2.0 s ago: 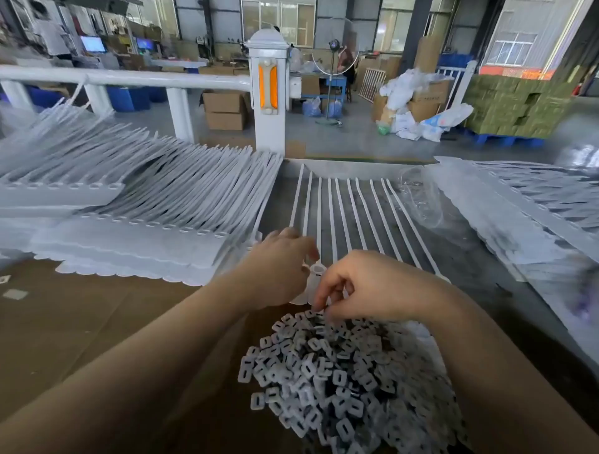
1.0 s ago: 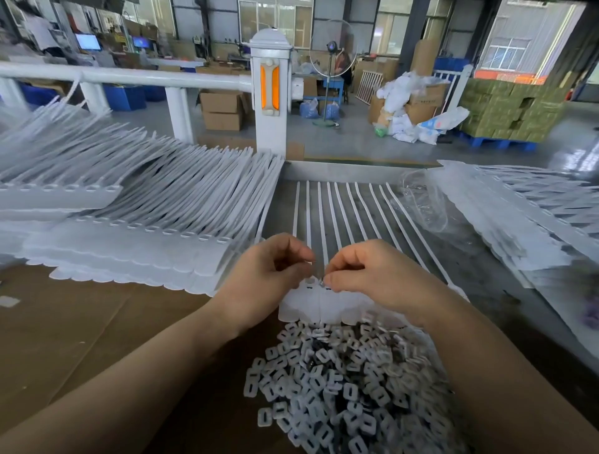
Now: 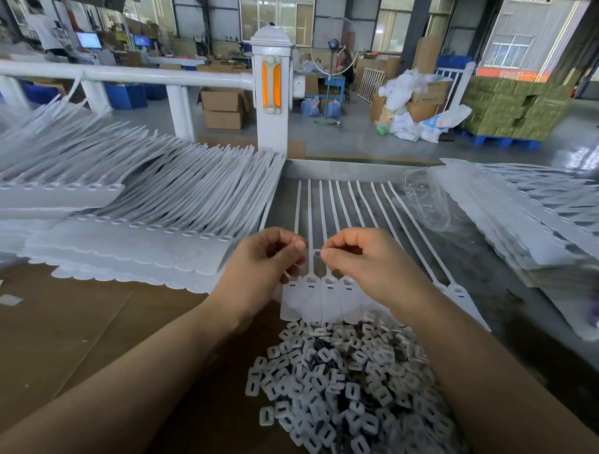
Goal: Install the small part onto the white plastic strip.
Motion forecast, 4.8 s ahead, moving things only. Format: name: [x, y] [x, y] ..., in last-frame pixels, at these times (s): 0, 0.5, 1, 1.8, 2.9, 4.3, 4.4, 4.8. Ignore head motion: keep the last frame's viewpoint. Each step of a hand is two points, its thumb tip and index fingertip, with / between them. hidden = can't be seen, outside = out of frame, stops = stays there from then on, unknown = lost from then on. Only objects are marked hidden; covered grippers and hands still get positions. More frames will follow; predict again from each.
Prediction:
left hand: [301, 244]/[307, 251] [306, 252]/[308, 260] [295, 265]/[292, 275] [287, 273]/[281, 276] [292, 262]/[291, 263] [319, 260]/[313, 270] [315, 259]/[310, 268] [289, 270]/[290, 274]
right hand: [320, 250]/[318, 257] [315, 254]/[313, 259] [321, 266]/[320, 268] [321, 267]/[322, 270] [311, 331]/[308, 323] [318, 259]/[316, 265] [318, 258]/[315, 264] [318, 270]/[322, 277]

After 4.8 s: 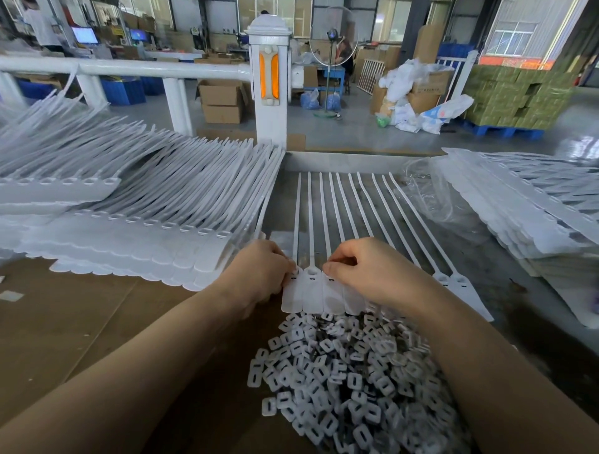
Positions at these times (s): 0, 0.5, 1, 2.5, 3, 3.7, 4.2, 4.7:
small metal clip: hidden hidden hidden hidden [324, 292] [328, 268] [327, 274] [328, 273]
left hand: [290, 263]/[290, 267] [288, 265]/[287, 272] [288, 265]/[289, 284] [285, 243]/[282, 248] [298, 247]/[296, 252] [322, 266]/[323, 272] [321, 270]/[323, 277] [325, 270]/[323, 278]
right hand: [319, 262]/[323, 269] [318, 263]/[322, 268] [319, 263]/[320, 268] [311, 338]/[310, 331] [321, 290]/[316, 287] [329, 269]/[322, 262] [330, 280]/[320, 265] [328, 266]/[325, 270]

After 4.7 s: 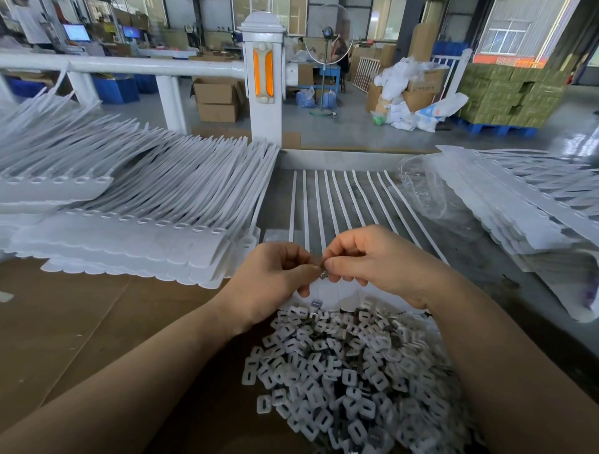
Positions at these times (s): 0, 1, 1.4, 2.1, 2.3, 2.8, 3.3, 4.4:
left hand: [320, 267]/[318, 275] [303, 251]/[306, 260] [308, 259]/[306, 266] [324, 273]/[333, 272] [347, 291]/[355, 286] [364, 316]/[374, 307] [326, 252]/[328, 255] [306, 257]/[308, 265]
right hand: [323, 263]/[320, 267] [325, 258]/[324, 257] [323, 257]/[323, 257] [330, 253]/[322, 253] [335, 247]/[325, 251] [339, 247]/[329, 256] [338, 232]/[328, 235] [329, 246]/[324, 249]

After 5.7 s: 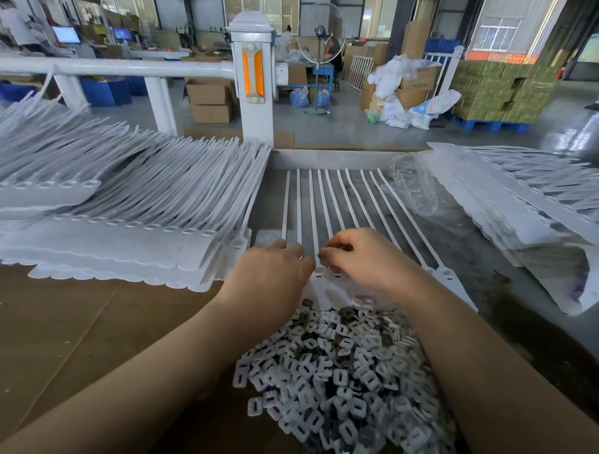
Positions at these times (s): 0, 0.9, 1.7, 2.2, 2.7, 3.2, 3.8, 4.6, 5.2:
small metal clip: [307, 303] [304, 306] [310, 268] [310, 251] [311, 249] [307, 245] [309, 248] hidden hidden
left hand: [289, 270]/[312, 258] [283, 258]/[301, 260] [287, 259]/[302, 261] [308, 249]/[309, 257] [303, 248]/[310, 258] [302, 242]/[306, 253] [310, 247]/[314, 258] [297, 273]/[307, 261] [318, 286]/[315, 282]
right hand: [318, 247]/[315, 251] [300, 310]/[302, 302] [306, 267]/[308, 268] [310, 245]/[306, 251] [310, 241]/[308, 252] [306, 238]/[304, 245] [306, 239]/[303, 250] [316, 257]/[320, 265] [323, 252]/[320, 253]

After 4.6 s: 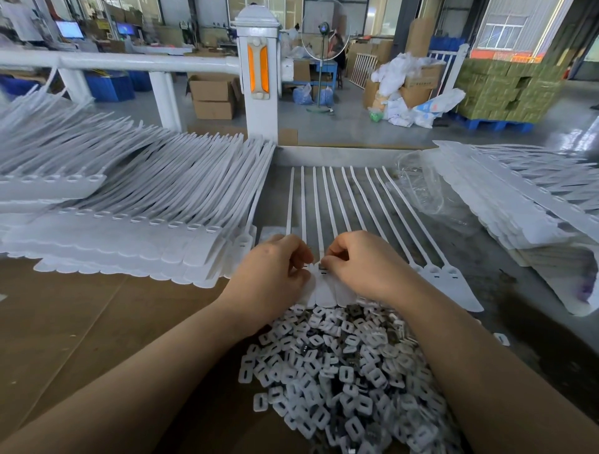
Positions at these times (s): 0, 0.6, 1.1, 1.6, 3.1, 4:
small white plastic insert: hidden hidden hidden [330, 294] [319, 255] hidden
left hand: [303, 269]/[313, 257] [324, 282]/[321, 278] [331, 329]/[338, 316] [328, 296]/[325, 292] [317, 259]/[305, 242] [311, 273]/[324, 256]
right hand: [322, 254]/[325, 262] [328, 249]/[325, 250] [324, 245]/[324, 251] [321, 242]/[320, 247] [315, 245]/[314, 252] [328, 247]/[328, 253]

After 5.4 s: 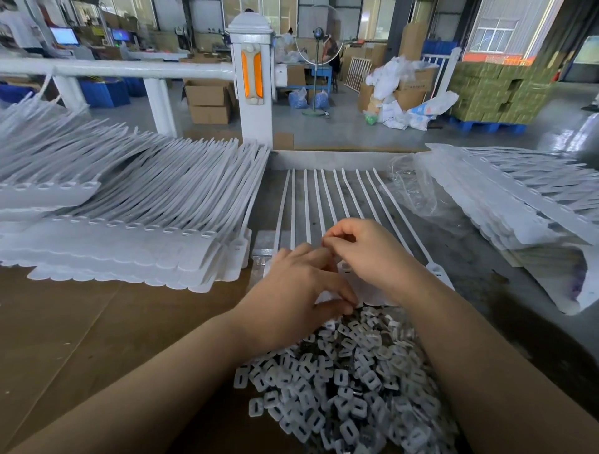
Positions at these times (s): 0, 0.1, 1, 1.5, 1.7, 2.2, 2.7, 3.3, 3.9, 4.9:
small metal clip: hidden hidden [319, 275] [310, 265] [312, 264] [314, 262] [316, 262] [313, 267] [315, 268] hidden
left hand: [354, 308]/[363, 300] [362, 314]/[372, 304] [313, 270]/[316, 274] [305, 263]/[307, 269] [308, 261]/[311, 268] [315, 277]/[314, 260] [315, 277]/[312, 259] [308, 269]/[310, 262] [316, 272]/[312, 259] [325, 297]/[327, 298]
right hand: [322, 235]/[316, 241] [324, 234]/[319, 241] [317, 244]/[314, 249] [309, 260]/[311, 262] [308, 261]/[311, 266] [313, 258]/[317, 264] [317, 258]/[316, 261] [312, 274]/[311, 265] [313, 273]/[313, 265] [320, 256]/[319, 251]

